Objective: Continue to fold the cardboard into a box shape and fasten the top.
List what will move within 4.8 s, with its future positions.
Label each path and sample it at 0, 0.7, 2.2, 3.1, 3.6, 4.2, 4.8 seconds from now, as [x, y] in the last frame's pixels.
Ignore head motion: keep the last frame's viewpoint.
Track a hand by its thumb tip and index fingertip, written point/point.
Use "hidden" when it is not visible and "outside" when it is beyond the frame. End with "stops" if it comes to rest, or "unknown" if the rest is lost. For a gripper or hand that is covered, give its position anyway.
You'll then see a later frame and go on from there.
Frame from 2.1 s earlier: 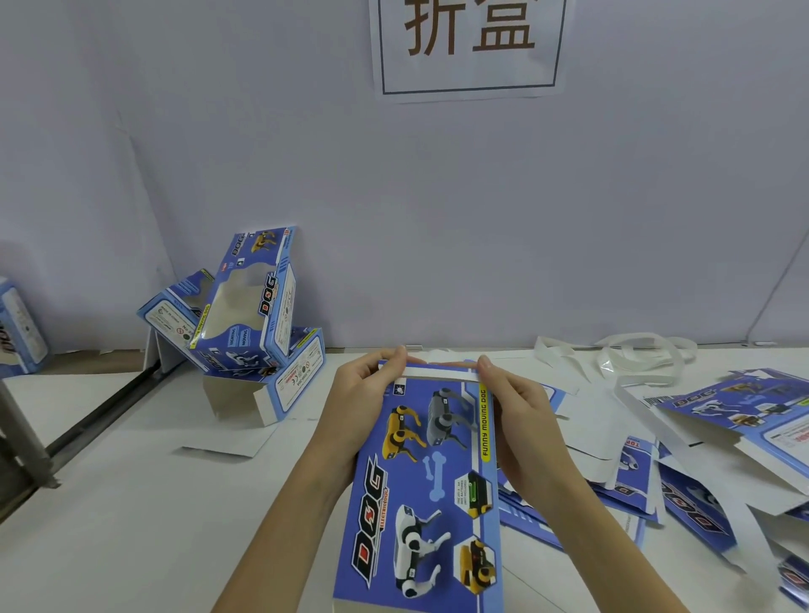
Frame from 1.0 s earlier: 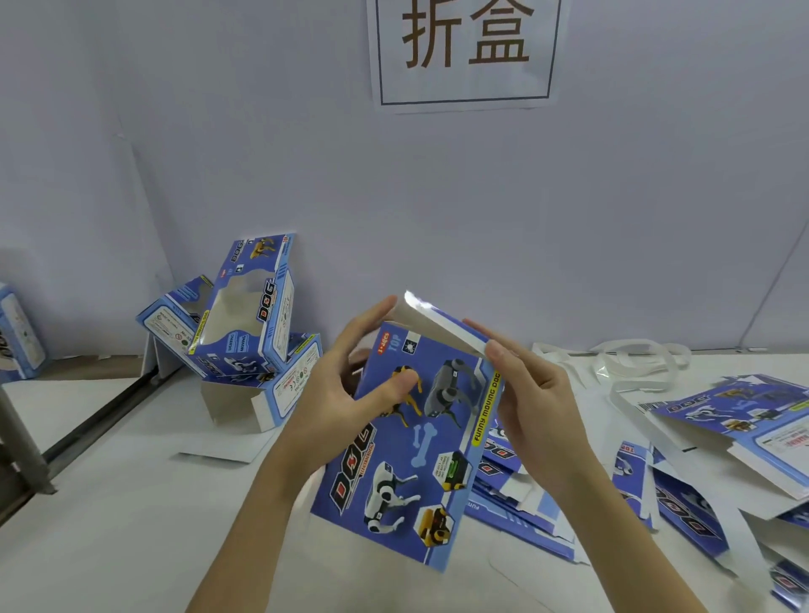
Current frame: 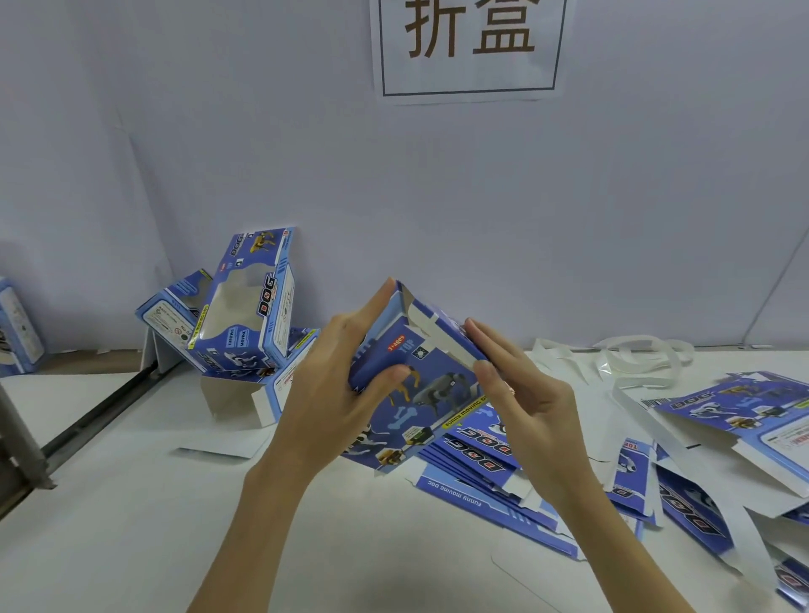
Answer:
blue robot dog toy box: [411, 379] [392, 389] [416, 416] [414, 423] [420, 419] [419, 407] [427, 378]
left hand: [400, 357]/[376, 285] [427, 352]/[399, 294] [425, 364]/[433, 322] [428, 370]/[428, 332] [450, 388]/[435, 332] [443, 362]/[427, 314] [414, 337]/[385, 290]
right hand: [488, 374]/[477, 328] [471, 390]/[461, 332] [465, 393]/[453, 338] [462, 394]/[455, 339] [461, 394]/[450, 339] [485, 377]/[471, 323] [488, 385]/[463, 336]

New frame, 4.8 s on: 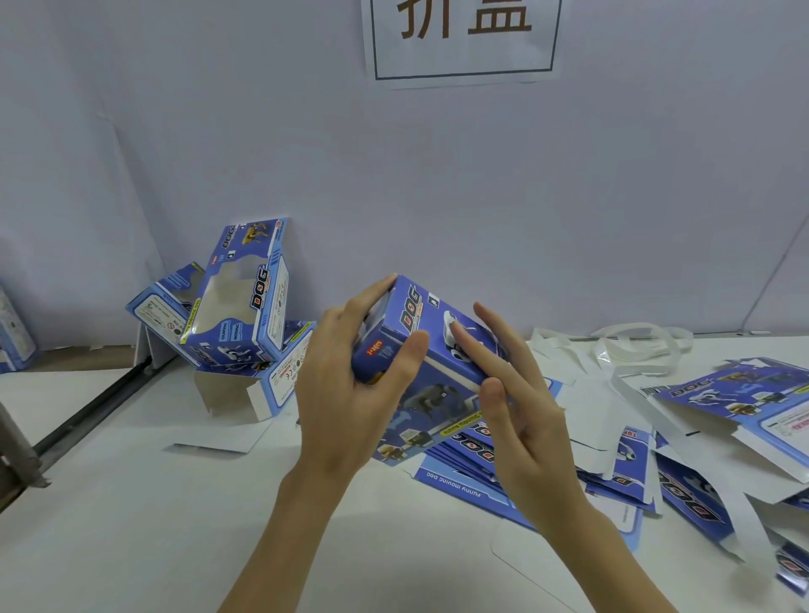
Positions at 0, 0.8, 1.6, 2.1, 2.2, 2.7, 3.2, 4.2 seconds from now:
blue robot dog toy box: [423, 369] [423, 371] [423, 359] [437, 359] [417, 373] [429, 372] [427, 382] [435, 403]
left hand: [409, 328]/[379, 279] [398, 323]/[377, 283] [362, 347]/[367, 290] [396, 345]/[392, 329] [409, 361]/[389, 347] [411, 368]/[371, 307] [409, 352]/[384, 330] [411, 338]/[394, 317]
right hand: [486, 376]/[460, 326] [447, 401]/[441, 341] [489, 347]/[427, 360] [453, 414]/[492, 333] [442, 428]/[482, 341] [441, 407]/[492, 323] [439, 403]/[495, 328] [439, 392]/[481, 315]

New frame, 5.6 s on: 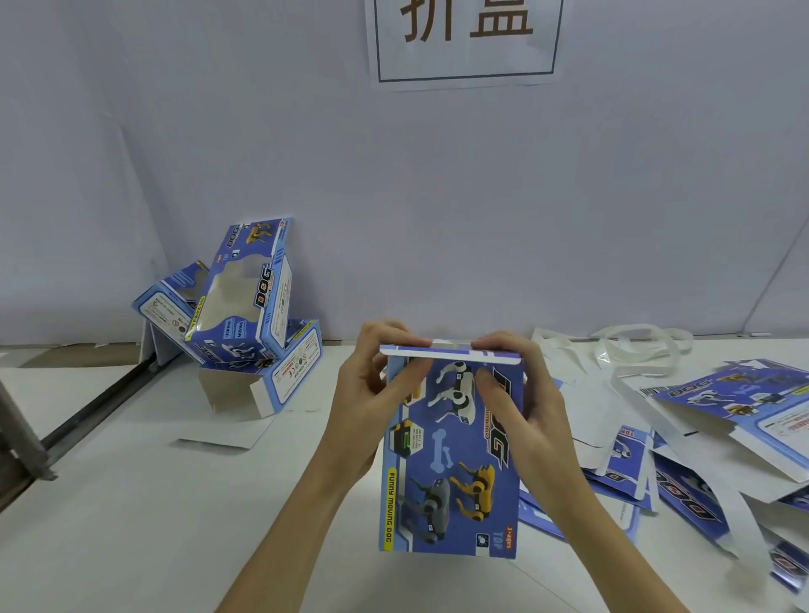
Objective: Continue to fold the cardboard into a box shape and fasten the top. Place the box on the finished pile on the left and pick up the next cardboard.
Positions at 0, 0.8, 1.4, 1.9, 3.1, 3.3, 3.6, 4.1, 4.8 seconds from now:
blue robot dog toy box: [450, 449] [442, 431] [458, 377] [484, 332] [414, 315] [301, 284] [122, 344] stops
blue robot dog toy box: [534, 397] [534, 397] [534, 397] [534, 397] [534, 397] [534, 397] [534, 397] [492, 403] [429, 313]
left hand: [428, 350]/[423, 342] [409, 324]/[407, 329] [431, 358]/[414, 334] [401, 342]/[381, 324] [321, 346]/[357, 352] [305, 377]/[341, 384] [298, 382]/[331, 385] [323, 393]/[345, 398] [363, 359]/[360, 350]
right hand: [486, 371]/[488, 336] [477, 362]/[513, 311] [472, 382]/[466, 360] [482, 372]/[498, 350] [434, 390]/[458, 343] [340, 340]/[359, 311] [286, 342]/[295, 312] [410, 412]/[443, 397] [524, 264]/[502, 301]

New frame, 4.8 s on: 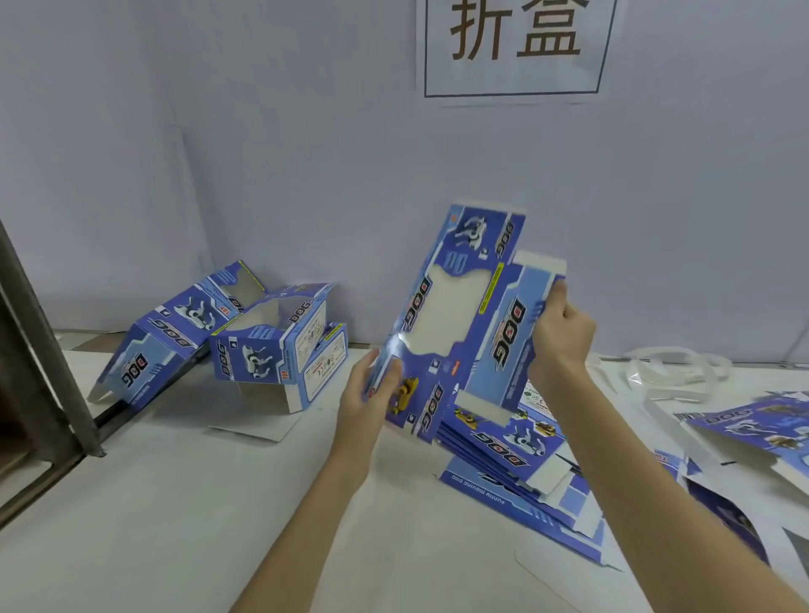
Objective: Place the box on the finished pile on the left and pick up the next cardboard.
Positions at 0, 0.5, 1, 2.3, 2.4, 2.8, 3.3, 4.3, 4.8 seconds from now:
blue robot dog toy box: [468, 322] [453, 413] [476, 404] [448, 391] [450, 393] [468, 406] [462, 416] [472, 439] [480, 451]
left hand: [397, 363]/[393, 355] [396, 390]/[397, 386] [482, 423]/[413, 373] [425, 382]/[412, 387] [404, 362]/[409, 384] [419, 350]/[424, 360] [446, 380]/[414, 334] [444, 357]/[442, 334] [442, 363]/[433, 370]
right hand: [561, 280]/[537, 315] [513, 403]/[502, 398] [504, 394]/[506, 383] [494, 398]/[483, 410] [495, 397]/[486, 411] [497, 383]/[482, 388] [489, 391]/[507, 348] [502, 394]/[496, 354] [497, 385]/[499, 356]

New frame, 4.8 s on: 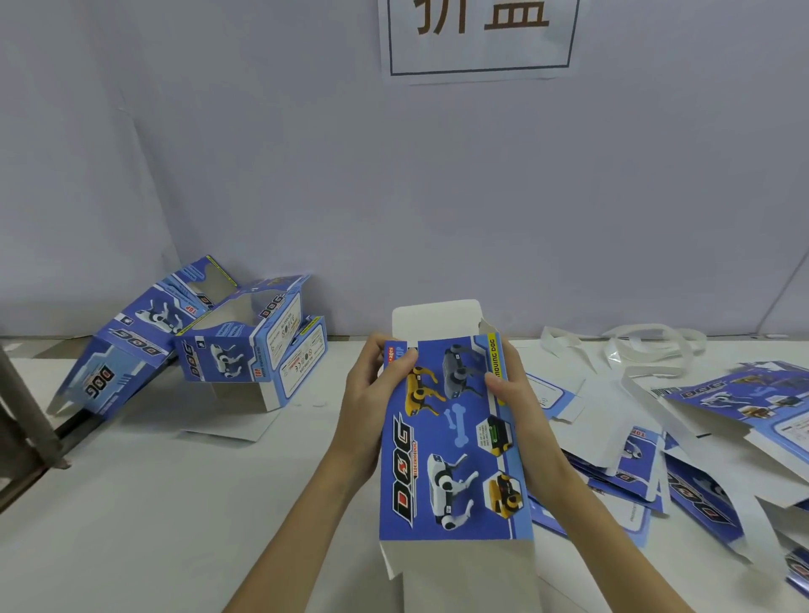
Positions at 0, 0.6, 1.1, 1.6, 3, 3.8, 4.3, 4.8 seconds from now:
blue robot dog toy box: [453, 442] [444, 405] [437, 320] [455, 382] [428, 410] [429, 440] [445, 418] [434, 404]
left hand: [416, 353]/[407, 360] [433, 355]/[412, 340] [434, 353]/[423, 307] [435, 358]/[398, 303] [417, 365]/[379, 330] [401, 347]/[400, 363] [402, 321]/[369, 288] [397, 320]/[380, 301]
right hand: [474, 371]/[475, 342] [502, 353]/[518, 324] [442, 381]/[448, 345] [489, 365]/[515, 333] [490, 342]/[502, 320] [456, 368]/[467, 344] [481, 341]/[497, 304] [493, 328]/[492, 292]

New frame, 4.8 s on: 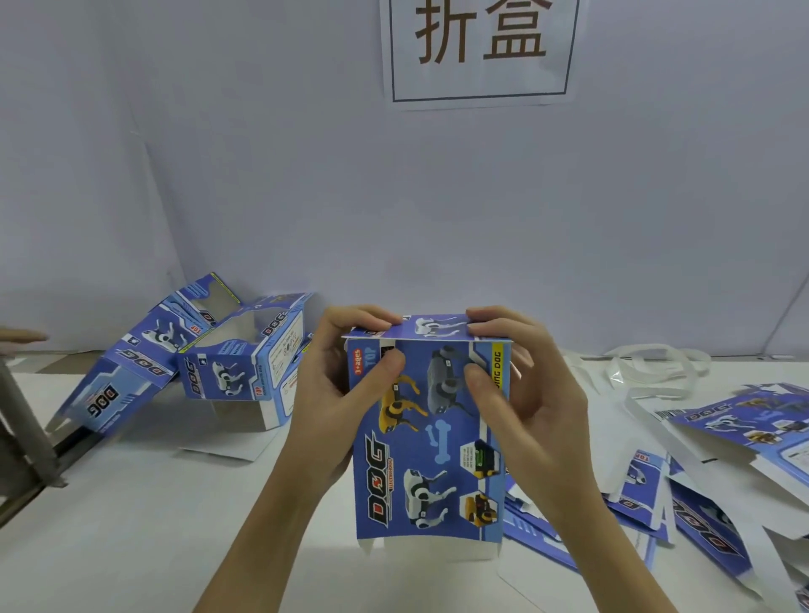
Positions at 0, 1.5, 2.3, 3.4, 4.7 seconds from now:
blue robot dog toy box: [430, 430] [446, 435] [447, 435] [443, 435] [420, 406]
left hand: [393, 343]/[377, 324] [422, 338]/[406, 313] [405, 328]/[408, 324] [428, 348]/[410, 345] [380, 321]/[377, 326]
right hand: [488, 354]/[488, 317] [503, 332]/[494, 324] [504, 346]/[499, 345] [519, 357]/[497, 352] [441, 397]/[490, 304]

